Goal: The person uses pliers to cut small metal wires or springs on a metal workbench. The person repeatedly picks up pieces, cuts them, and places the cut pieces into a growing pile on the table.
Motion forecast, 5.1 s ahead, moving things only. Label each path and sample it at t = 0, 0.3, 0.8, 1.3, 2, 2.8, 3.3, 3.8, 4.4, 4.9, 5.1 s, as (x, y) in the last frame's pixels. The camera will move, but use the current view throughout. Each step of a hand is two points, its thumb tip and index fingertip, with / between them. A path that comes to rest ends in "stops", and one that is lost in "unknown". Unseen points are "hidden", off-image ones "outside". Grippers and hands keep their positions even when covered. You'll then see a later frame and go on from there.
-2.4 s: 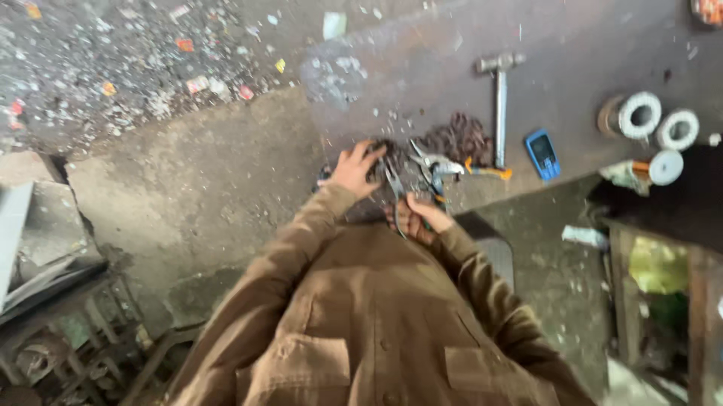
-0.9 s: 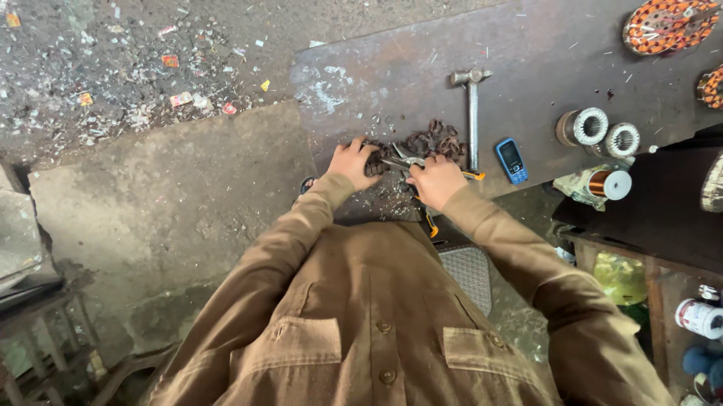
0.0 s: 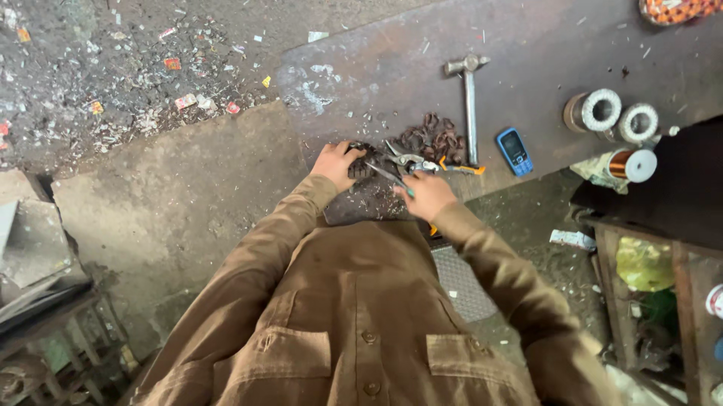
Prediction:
green-handled metal pliers: (395, 180) (395, 188) (392, 193) (413, 169) (401, 164) (392, 168) (392, 172) (396, 167) (384, 185) (395, 165) (396, 166)
left hand: (362, 178)/(363, 153) (360, 173)/(364, 151) (353, 174)/(367, 149) (364, 182)/(362, 150) (365, 173)/(362, 146) (363, 173)/(354, 130) (363, 173)/(357, 130) (361, 178)/(358, 135) (358, 179)/(356, 133) stops
right hand: (398, 192)/(409, 188) (400, 188)/(398, 202) (398, 180)/(393, 197) (420, 152)/(405, 166) (403, 170)/(406, 176) (394, 172)/(393, 177) (399, 164)/(397, 182) (404, 183)/(405, 169) (394, 187)/(386, 198) (404, 179)/(415, 172) (403, 180)/(415, 173)

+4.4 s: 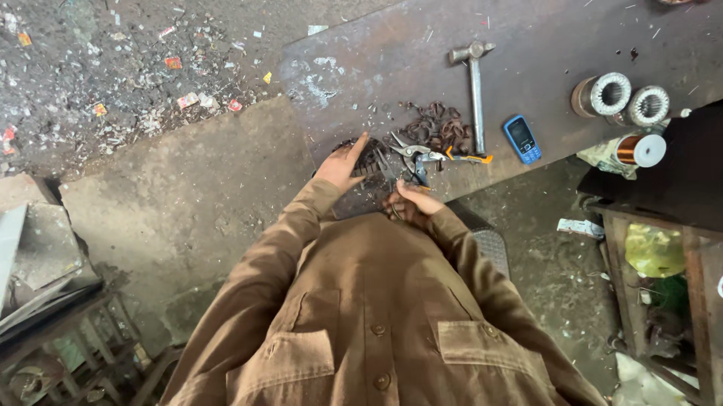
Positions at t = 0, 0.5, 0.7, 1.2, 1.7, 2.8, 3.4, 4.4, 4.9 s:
green-handled metal pliers: (392, 184) (402, 162) (403, 163) (400, 165) (390, 172) hidden hidden (434, 163) (409, 185)
dark motor stator with burnt wire coils: (357, 158) (355, 156) (356, 157) (357, 158) (352, 155) (397, 153) (394, 146) (380, 157) (362, 167)
left hand: (365, 180)/(362, 134) (365, 175)/(360, 129) (362, 177)/(360, 129) (363, 178)/(361, 130) (366, 173)/(364, 132) (399, 167)/(405, 138) (416, 158)/(411, 137) (408, 161)/(409, 143) (368, 184)/(373, 160)
right hand: (402, 185)/(394, 196) (411, 176)/(422, 169) (411, 177)/(422, 170) (405, 179)/(415, 174) (399, 165)/(404, 188) (430, 125)/(430, 148) (435, 123)/(434, 144) (450, 133)/(442, 152) (426, 182)/(414, 194)

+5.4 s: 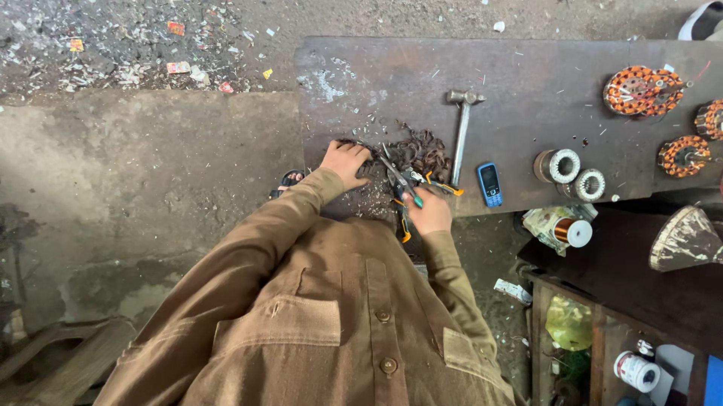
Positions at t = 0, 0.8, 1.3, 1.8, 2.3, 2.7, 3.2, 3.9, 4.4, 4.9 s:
green-handled metal pliers: (402, 183) (397, 170) (398, 179) (388, 175) (389, 176) (388, 184) (398, 188) (398, 185) (391, 179) (385, 176)
left hand: (366, 182)/(367, 160) (363, 178)/(360, 158) (364, 179)/(362, 157) (367, 165)/(357, 147) (366, 172)/(359, 153) (366, 176)/(364, 155) (365, 178)/(370, 154) (362, 177)/(371, 154) (355, 176)/(360, 146) (350, 175)/(363, 152)
right hand: (405, 195)/(414, 191) (412, 189)/(408, 174) (401, 194)/(403, 183) (382, 187)/(390, 182) (389, 191)/(395, 188) (386, 206)/(393, 193) (402, 209)/(403, 191) (404, 207)/(405, 186) (397, 192)/(395, 190) (401, 195)/(400, 189)

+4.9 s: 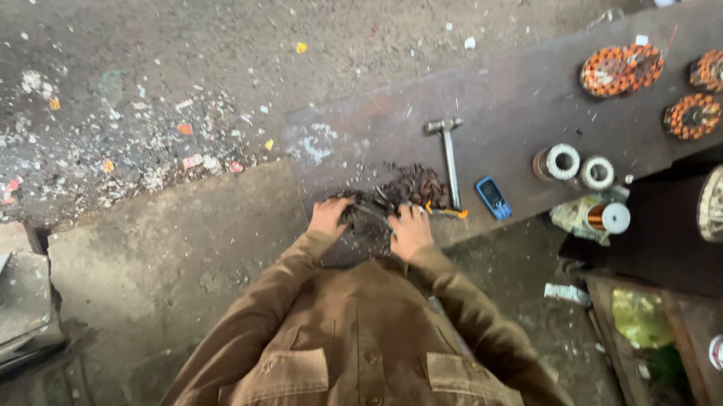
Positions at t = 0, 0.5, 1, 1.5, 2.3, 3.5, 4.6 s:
green-handled metal pliers: (381, 217) (389, 233) (400, 216) (390, 222) (393, 208) (390, 210) (381, 209)
dark motor stator with burnt wire coils: (343, 210) (348, 212) (352, 198) (348, 200) stops
left hand: (348, 225)/(353, 201) (344, 227)/(351, 205) (360, 212)/(363, 196) (358, 220)/(356, 204) stops
right hand: (401, 231)/(399, 225) (397, 242)/(392, 238) (402, 239)/(394, 231) (405, 242)/(394, 238) (409, 219)/(402, 222) (411, 217)/(404, 221) (389, 221)/(385, 219)

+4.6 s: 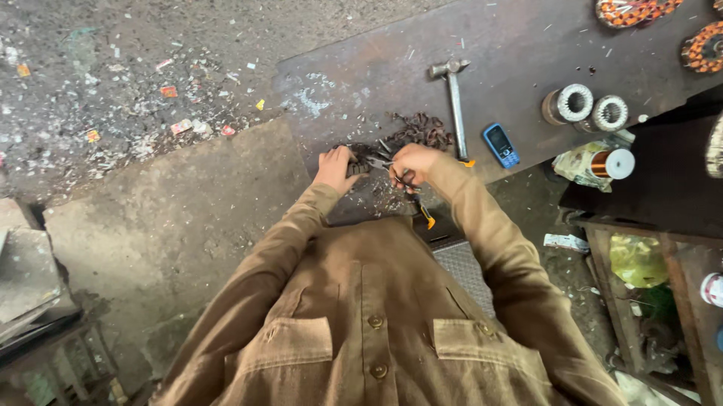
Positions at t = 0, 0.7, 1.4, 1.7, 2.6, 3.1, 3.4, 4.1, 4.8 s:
green-handled metal pliers: (392, 168) (385, 184) (399, 170) (393, 170) (403, 176) (402, 168) (402, 180) (405, 175) (398, 171)
left hand: (364, 178)/(352, 160) (355, 181)/(351, 163) (363, 179)/(354, 162) (355, 181)/(360, 156) (350, 180)/(357, 154) (351, 176)/(364, 153) (361, 170)/(374, 147) (374, 178)/(367, 157) (374, 168)/(368, 151)
right hand: (400, 181)/(396, 179) (393, 196)/(387, 194) (411, 195)/(409, 178) (407, 187)/(405, 182) (407, 186)/(401, 182) (415, 176)/(403, 169) (407, 187)/(397, 179) (410, 194)/(404, 187) (404, 186)/(406, 184)

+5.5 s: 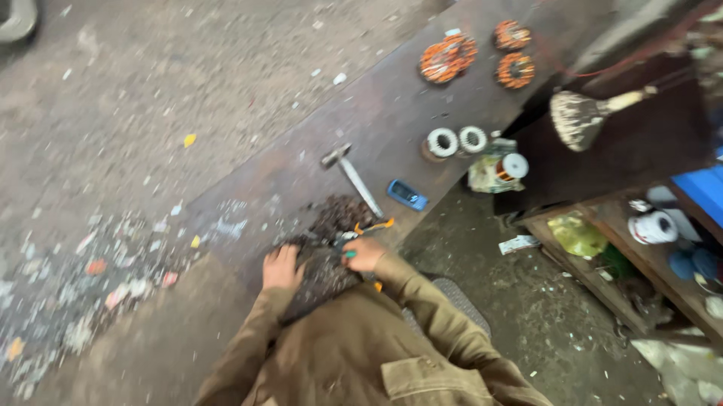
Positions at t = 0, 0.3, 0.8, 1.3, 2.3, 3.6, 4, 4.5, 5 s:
green-handled metal pliers: (334, 250) (342, 242) (336, 240) (335, 244) (332, 267) (329, 266) (328, 252) (329, 251) (325, 262)
dark motor stator with burnt wire coils: (290, 254) (293, 251) (296, 256) (289, 261) (290, 272) (289, 261) (288, 261) (287, 262) (288, 268)
left hand: (303, 265)/(296, 247) (307, 263)/(299, 250) (309, 267)/(301, 252) (307, 272)/(298, 256) (302, 287)/(295, 265) (300, 276)/(294, 260) (296, 275)/(293, 260) (294, 275)/(291, 262) (290, 274)/(289, 266)
right hand: (348, 262)/(345, 260) (366, 248)/(356, 250) (359, 240)/(351, 247) (353, 246)/(349, 249) (354, 273)/(339, 272) (347, 286)/(331, 280) (353, 266)/(337, 254) (354, 262)/(338, 251) (340, 265)/(331, 264)

